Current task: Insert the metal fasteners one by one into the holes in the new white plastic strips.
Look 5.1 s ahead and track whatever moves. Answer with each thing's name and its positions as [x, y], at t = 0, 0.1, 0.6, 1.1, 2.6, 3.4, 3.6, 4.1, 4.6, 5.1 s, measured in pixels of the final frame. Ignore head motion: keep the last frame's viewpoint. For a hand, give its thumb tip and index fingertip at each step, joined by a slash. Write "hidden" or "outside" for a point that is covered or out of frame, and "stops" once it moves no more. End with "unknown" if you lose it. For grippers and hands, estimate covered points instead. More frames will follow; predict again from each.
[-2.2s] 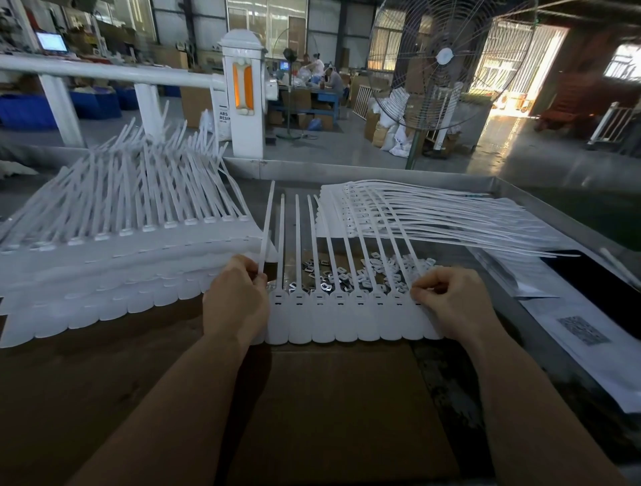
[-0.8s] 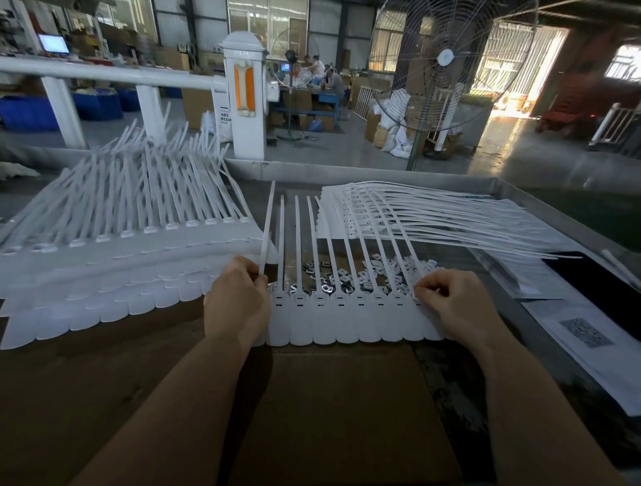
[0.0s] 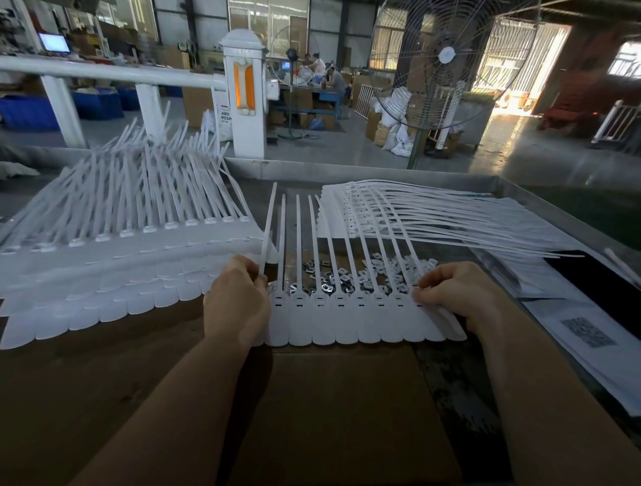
right hand: [408, 295]/[414, 289] [408, 296]/[413, 289] [417, 287]/[413, 284] [411, 290]/[410, 283] [440, 279]/[434, 271] [452, 269]/[442, 267] [449, 272]/[435, 272] [445, 283]/[430, 280] [439, 283]/[431, 279] [433, 281]/[430, 282]

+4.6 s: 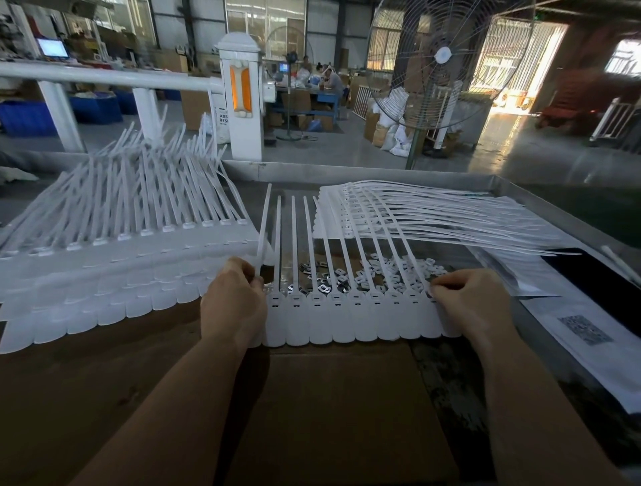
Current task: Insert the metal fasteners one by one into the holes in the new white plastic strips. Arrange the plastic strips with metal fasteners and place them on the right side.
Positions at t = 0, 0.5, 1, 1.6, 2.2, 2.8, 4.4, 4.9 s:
white plastic seal strip sheet: [344, 297] [342, 297] [343, 297] [343, 293] [349, 269] [364, 244] hidden hidden
left hand: [257, 270]/[253, 268] [257, 270]/[253, 267] [257, 271]/[254, 267] [256, 269]/[253, 264] [242, 253]/[249, 251] [249, 252]/[254, 250] [266, 260]/[265, 256] [266, 261]/[266, 256]
right hand: [436, 283]/[429, 279] [431, 281]/[427, 282] [424, 288]/[430, 279] [422, 267]/[422, 265] [433, 248]/[436, 248] [444, 240]/[450, 237] unknown

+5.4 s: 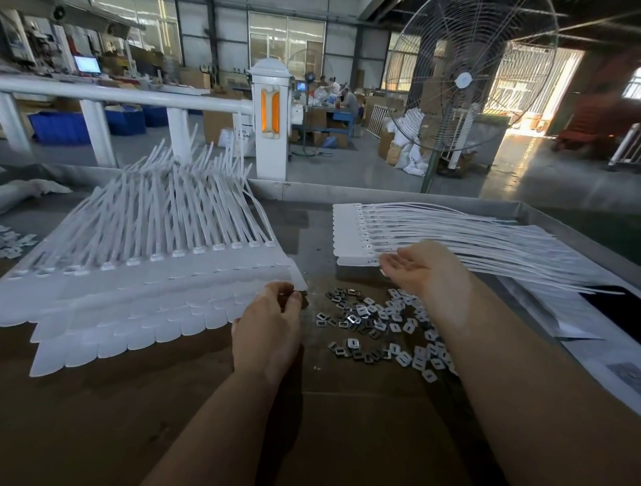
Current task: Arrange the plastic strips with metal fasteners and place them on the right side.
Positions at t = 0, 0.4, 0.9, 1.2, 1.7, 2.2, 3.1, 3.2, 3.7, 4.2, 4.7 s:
white plastic seal strip sheet: [155, 258] [155, 258] [155, 258] [155, 258] [155, 258] [155, 258] [154, 258] [155, 258] [161, 253] [172, 259] [361, 198]
left hand: [297, 290]/[295, 283] [300, 295]/[297, 283] [302, 299]/[297, 286] [302, 297]/[299, 286] [302, 299]/[298, 287] [300, 299]/[296, 285] [259, 274]/[231, 250] [252, 270]/[232, 248] [274, 266]/[233, 243] [262, 265]/[220, 251] [340, 312]/[337, 253]
right hand: [393, 254]/[383, 252] [378, 303]/[382, 264] [369, 312]/[363, 282] [323, 331]/[332, 295] [345, 300]/[343, 272] [370, 303]/[365, 289] [380, 267]/[378, 288] [393, 266]/[385, 287] [412, 273]/[397, 292] [407, 276]/[392, 295] [358, 308]/[369, 259]

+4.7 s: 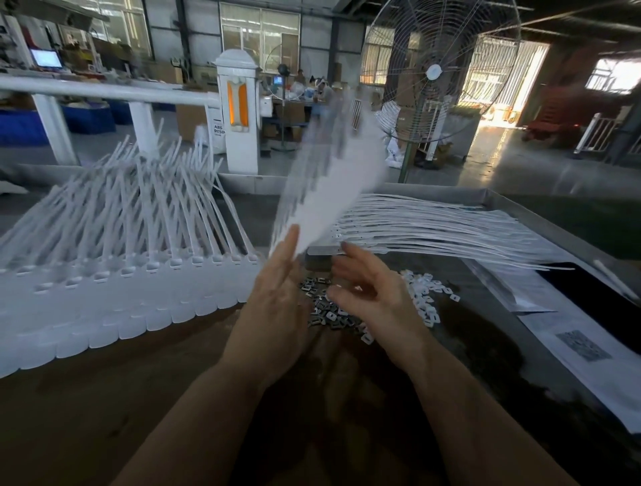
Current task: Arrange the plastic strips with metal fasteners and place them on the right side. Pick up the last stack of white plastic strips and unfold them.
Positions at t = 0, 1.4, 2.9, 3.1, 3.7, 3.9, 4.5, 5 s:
white plastic seal strip sheet: [322, 185] [363, 254] [348, 283] [349, 284] [354, 287] [353, 287] [354, 276] [357, 263]
left hand: [308, 299]/[302, 241] [276, 271]/[271, 243] [272, 290]/[263, 258] [272, 290]/[263, 260] [274, 296]/[262, 264] [275, 295]/[267, 261] [277, 278]/[264, 254] [312, 306]/[332, 315]
right hand: [324, 294]/[334, 246] [410, 261]/[414, 253] [427, 280]/[436, 262] [432, 289]/[431, 266] [360, 290]/[352, 285] [359, 292]/[349, 286] [328, 315]/[320, 275] [340, 284]/[331, 262]

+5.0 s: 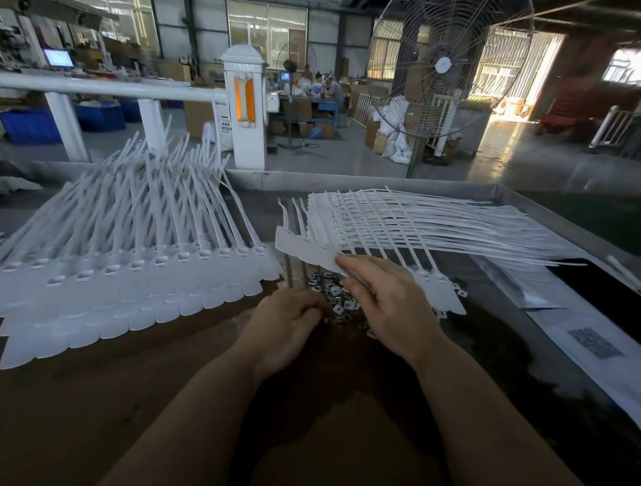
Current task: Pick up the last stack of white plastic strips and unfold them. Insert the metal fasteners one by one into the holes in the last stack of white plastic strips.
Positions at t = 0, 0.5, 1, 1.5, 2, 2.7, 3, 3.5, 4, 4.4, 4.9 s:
white plastic seal strip sheet: [363, 257] [365, 256] [366, 255] [363, 258] [360, 294] [363, 300] stops
pile of small metal fasteners: [340, 301] [331, 293] [331, 276] [361, 276] stops
left hand: [317, 300]/[337, 309] [369, 345]/[386, 316] [362, 297]/[372, 271] [281, 250]/[297, 255] [280, 291]/[282, 278] [288, 281]/[290, 271] [304, 276]/[300, 268] [305, 280]/[305, 273] [302, 281]/[304, 275] [299, 289]/[305, 281] [318, 298]/[317, 286]
right hand: [346, 278]/[337, 256] [346, 279]/[337, 257] [344, 277]/[336, 258] [339, 284]/[335, 261] [321, 309]/[324, 287] [340, 297]/[330, 287] [331, 301]/[331, 288] [328, 301]/[330, 289] [329, 303]/[332, 290] [332, 302]/[330, 291] [314, 303]/[312, 290]

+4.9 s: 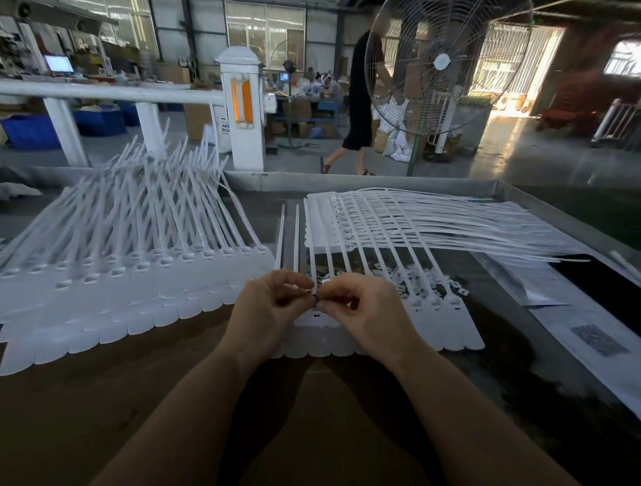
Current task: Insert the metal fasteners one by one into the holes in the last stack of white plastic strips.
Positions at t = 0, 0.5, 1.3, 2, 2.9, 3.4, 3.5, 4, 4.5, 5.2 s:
left hand: [317, 298]/[317, 286] [318, 298]/[318, 288] [298, 284]/[303, 280] [289, 281]/[294, 279] [278, 299]/[278, 293] [277, 297]/[279, 294] [273, 291]/[278, 289] [319, 297]/[323, 282] [319, 291]/[323, 287] [292, 284]/[297, 283]
right hand: [314, 303]/[312, 290] [318, 297]/[312, 288] [332, 288]/[325, 286] [330, 290]/[322, 284] [325, 299]/[320, 292] [325, 298]/[320, 291] [327, 296]/[322, 290] [325, 294]/[316, 285] [322, 298]/[319, 286] [328, 296]/[323, 289]

